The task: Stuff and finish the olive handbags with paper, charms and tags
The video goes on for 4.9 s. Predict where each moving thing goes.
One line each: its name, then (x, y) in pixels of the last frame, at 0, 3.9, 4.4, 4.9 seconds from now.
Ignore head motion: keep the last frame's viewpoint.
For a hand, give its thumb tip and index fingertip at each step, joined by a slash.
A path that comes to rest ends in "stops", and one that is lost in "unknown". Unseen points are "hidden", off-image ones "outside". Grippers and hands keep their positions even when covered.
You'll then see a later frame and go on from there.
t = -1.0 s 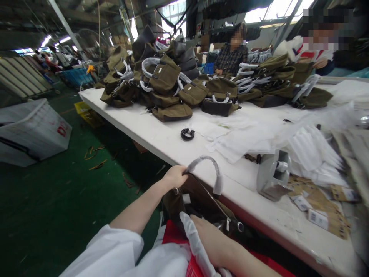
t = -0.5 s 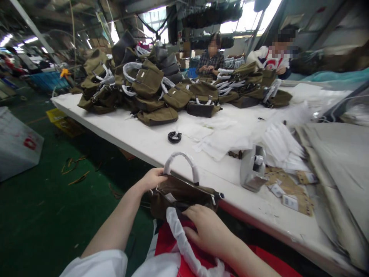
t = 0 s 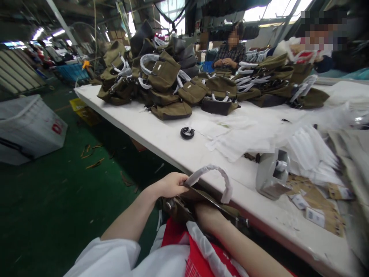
olive handbag with white-wrapped handles: (199, 209) (233, 184) stops

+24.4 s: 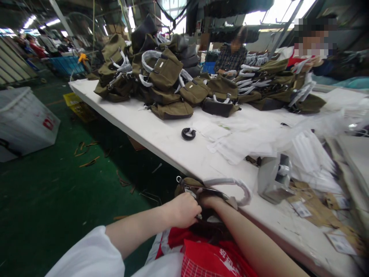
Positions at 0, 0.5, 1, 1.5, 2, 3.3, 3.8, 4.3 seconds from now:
olive handbag with white-wrapped handles: (206, 206) (209, 207) (207, 208) (214, 213) (210, 212) (198, 203) (187, 208) (192, 210)
grey-white stuffing paper sheet: (229, 203) (235, 202) (231, 206) (232, 216) (226, 209) (198, 189) (172, 200) hidden
left hand: (199, 220)/(195, 215) (201, 221)/(197, 214) (197, 213)/(195, 210) (196, 216)/(191, 213) (198, 218)/(196, 210) (193, 197)/(187, 201) unknown

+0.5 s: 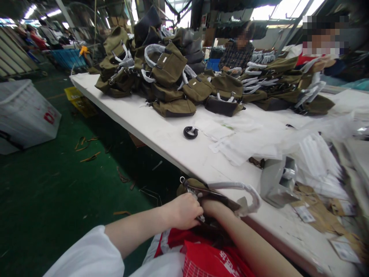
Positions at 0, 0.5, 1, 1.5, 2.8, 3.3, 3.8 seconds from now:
olive handbag with white-wrapped handles: (210, 209) (208, 210) (216, 217) (211, 215) (200, 205) (188, 210) (194, 212)
grey-white stuffing paper sheet: (238, 206) (233, 210) (234, 220) (228, 212) (200, 191) (173, 201) hidden
left hand: (202, 224)/(198, 217) (198, 215)/(196, 212) (197, 219)/(192, 215) (199, 220)/(196, 212) (194, 200)/(188, 203) unknown

